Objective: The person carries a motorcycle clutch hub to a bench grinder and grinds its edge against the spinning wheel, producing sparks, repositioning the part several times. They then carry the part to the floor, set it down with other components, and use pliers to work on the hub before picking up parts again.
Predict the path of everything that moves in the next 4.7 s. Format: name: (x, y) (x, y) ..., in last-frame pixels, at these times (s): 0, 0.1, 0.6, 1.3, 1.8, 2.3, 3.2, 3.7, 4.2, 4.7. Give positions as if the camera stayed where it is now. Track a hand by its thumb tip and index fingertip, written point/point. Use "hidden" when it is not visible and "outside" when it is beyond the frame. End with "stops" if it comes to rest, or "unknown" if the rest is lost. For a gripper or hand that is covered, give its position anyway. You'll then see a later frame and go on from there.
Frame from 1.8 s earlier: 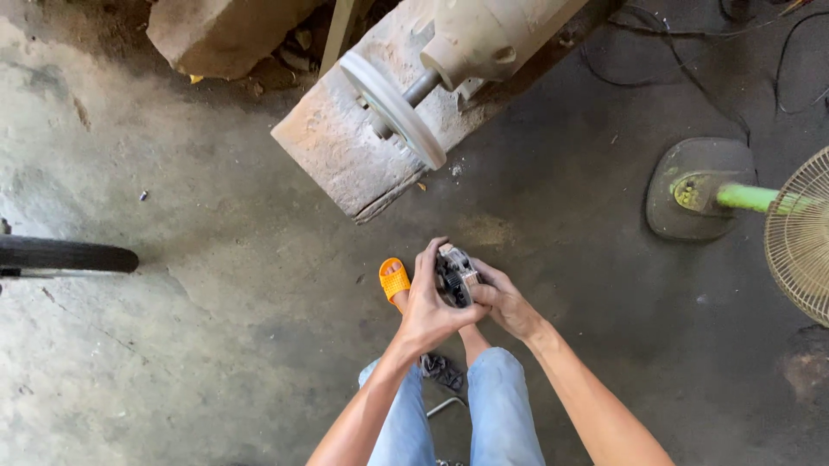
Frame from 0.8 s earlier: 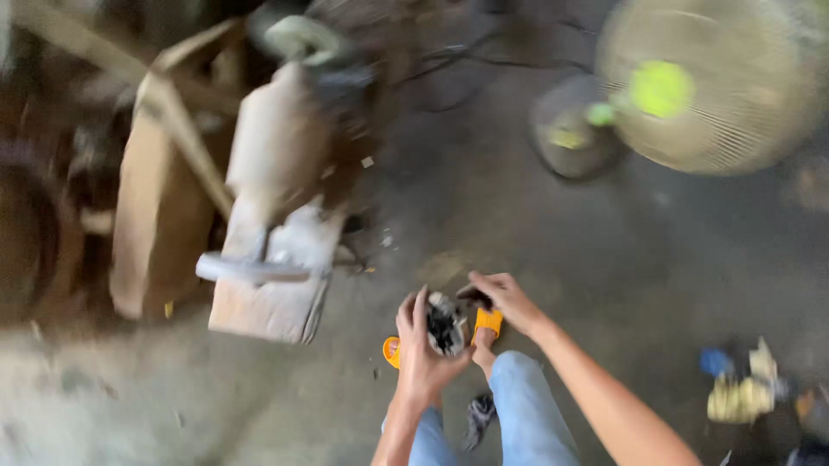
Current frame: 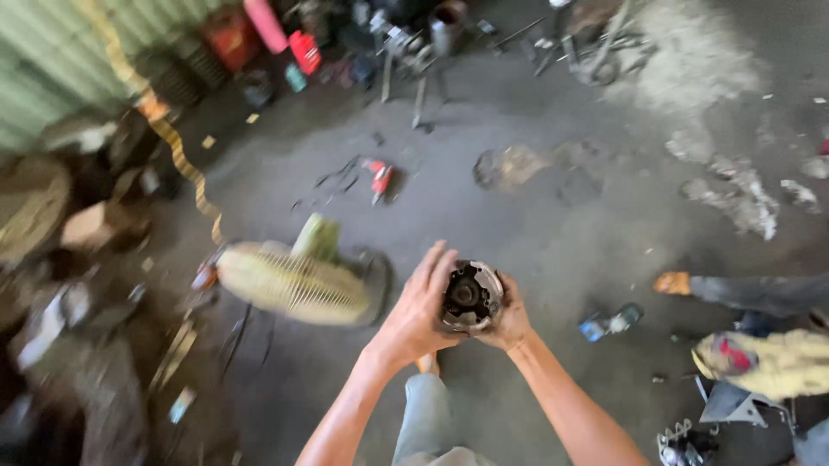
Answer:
round clutch hub with shoes: (468, 296) (491, 239) (657, 65) outside outside outside outside outside outside outside
left hand: (457, 343)/(453, 254) (487, 278)/(468, 195) (674, 63)/(674, 2) outside outside outside outside outside outside outside
right hand: (492, 275)/(464, 283) (524, 221)/(491, 230) (684, 82)/(650, 87) outside outside outside outside outside outside outside

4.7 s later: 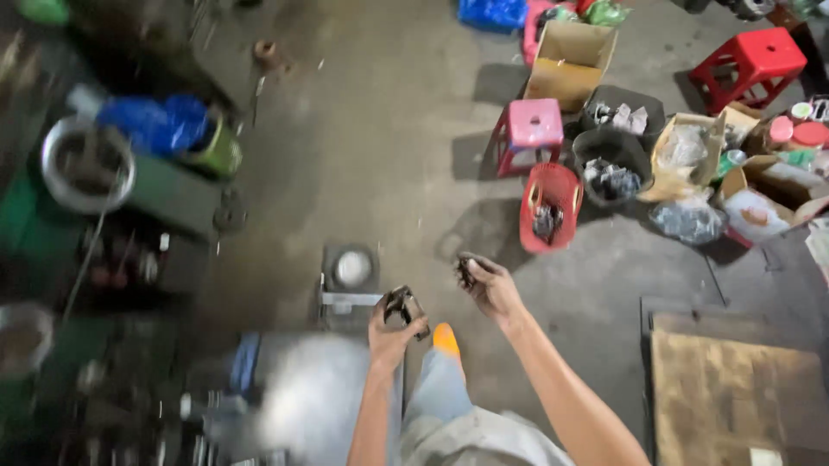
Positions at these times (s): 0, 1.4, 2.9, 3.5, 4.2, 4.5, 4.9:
round clutch hub with shoes: (404, 311) outside outside outside outside outside outside
bunch of small dark clutch springs: (465, 271) outside outside outside outside outside outside
left hand: (433, 320)/(394, 294) outside outside outside outside outside outside
right hand: (470, 264)/(465, 261) outside outside outside outside outside outside

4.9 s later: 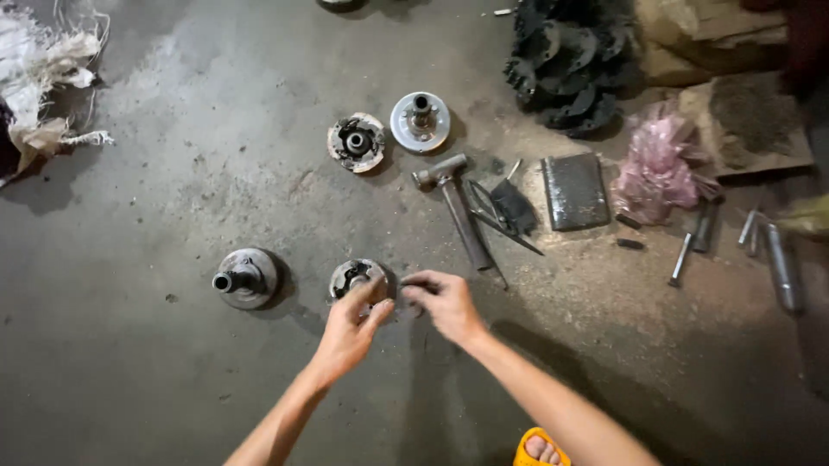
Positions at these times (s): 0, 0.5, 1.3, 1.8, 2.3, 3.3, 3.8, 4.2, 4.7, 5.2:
bunch of small dark clutch springs: (407, 287) (358, 327) (327, 358) (339, 343) (335, 313) hidden hidden hidden hidden hidden
metal pliers: (487, 207) (487, 207) (503, 290) (363, 362) (397, 342) (398, 311) (390, 308) (401, 272) stops
thin metal hook tool: (499, 272) (499, 272) (499, 272) (499, 272) (499, 272) (499, 272) (499, 272) (499, 272) (504, 264) (436, 312)
left hand: (394, 307)/(388, 277) (353, 323)/(351, 311) (328, 359)/(324, 342) (347, 353)/(342, 337) (337, 326)/(338, 312) (365, 300)/(364, 302) (362, 310)/(355, 299) (367, 326)/(321, 291) (377, 321)/(328, 271) (363, 322)/(329, 281)
right hand: (404, 294)/(403, 286) (493, 237)/(492, 232) (489, 285)/(494, 296) (379, 362)/(386, 386) (402, 350)/(412, 369) (397, 318)/(402, 340) (393, 304)/(401, 313) (404, 279)/(409, 274) (503, 272)/(512, 270) (435, 320)/(426, 309)

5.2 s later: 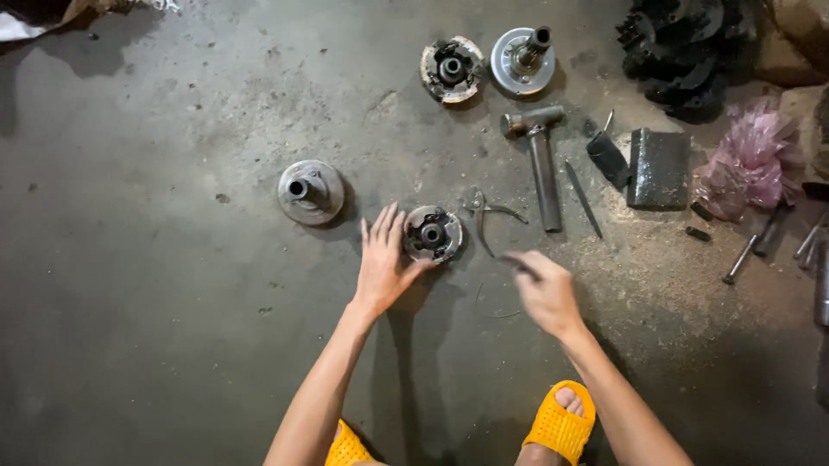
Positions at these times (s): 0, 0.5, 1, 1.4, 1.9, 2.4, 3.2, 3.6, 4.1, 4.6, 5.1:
thin metal hook tool: (516, 264) (466, 252) (459, 235) (451, 234) (433, 252) (428, 248) hidden hidden (489, 221) (448, 245) (461, 227)
left hand: (427, 263)/(403, 214) (420, 247)/(407, 215) (424, 249)/(407, 221) (425, 250)/(406, 225) (422, 247)/(412, 226) (424, 243)/(413, 229) (422, 239)/(417, 233) (429, 234)/(419, 228) (448, 255)/(417, 205) (419, 246)/(403, 229) (423, 248)/(412, 243)
right hand: (511, 273)/(503, 259) (477, 253)/(480, 253) (482, 237)/(486, 239) (461, 233)/(466, 235) (452, 273)/(443, 266) (451, 262)/(442, 260) (426, 237)/(436, 230) (417, 201)/(424, 195) (514, 235)/(515, 234) (467, 246)/(473, 244) (472, 232)/(476, 232)

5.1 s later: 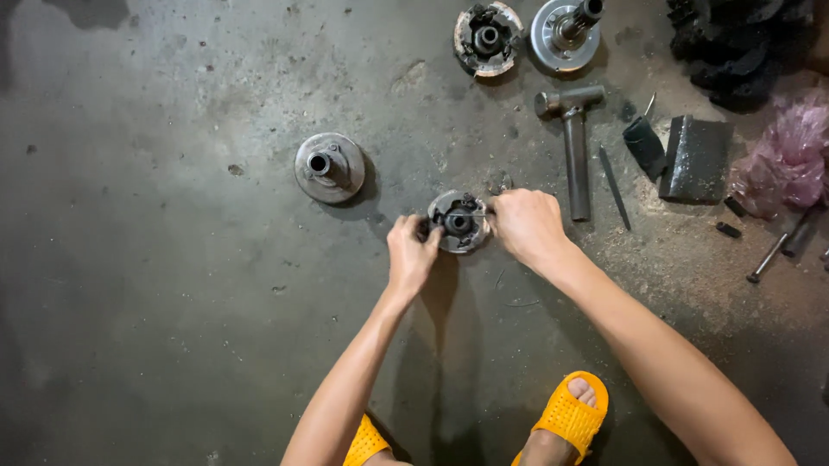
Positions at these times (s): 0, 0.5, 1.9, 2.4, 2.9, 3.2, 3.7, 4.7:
round clutch hub with shoes: (457, 223) (461, 226) (465, 232) (460, 223) (460, 233) (460, 234) (466, 232) (469, 238)
thin metal hook tool: (484, 214) (465, 230) hidden (509, 216) (467, 224) (463, 239) (458, 246) hidden
left hand: (441, 232)/(430, 227) (447, 238)/(431, 207) (448, 231)/(440, 218) (470, 253)/(448, 195) (459, 273)/(433, 240) (444, 241)/(431, 211) (445, 239)/(437, 223) (452, 233)/(442, 224)
right hand: (495, 218)/(498, 219) (487, 238)/(487, 235) (442, 198)/(446, 195) (529, 226)/(528, 223) (482, 227)/(490, 225) (481, 248)/(480, 244) (472, 266)/(465, 260) (458, 208)/(459, 200)

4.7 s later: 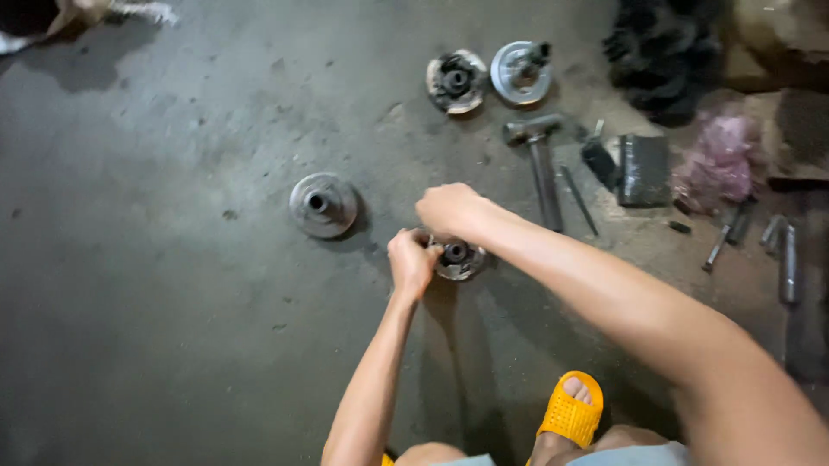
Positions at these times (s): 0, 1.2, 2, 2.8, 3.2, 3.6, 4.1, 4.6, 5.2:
round clutch hub with shoes: (457, 254) (436, 231) (438, 233) (434, 225) (439, 225) (437, 224) (456, 210) (570, 169) hidden
metal pliers: hidden (494, 227) (495, 239) (494, 221) (511, 213) (532, 202) (568, 179) (568, 179) hidden
left hand: (440, 250)/(430, 243) (438, 269)/(425, 206) (454, 263)/(431, 208) (451, 257)/(418, 200) (441, 265)/(429, 193) (456, 258)/(420, 200) (482, 237)/(445, 177) (365, 183)/(348, 160) unknown
right hand: (446, 227)/(445, 220) (493, 236)/(493, 219) (485, 230)/(474, 231) (490, 212)/(477, 210) (507, 199)/(492, 199) (522, 192)/(517, 217) (516, 186)/(506, 174) (615, 124)/(560, 126) unknown

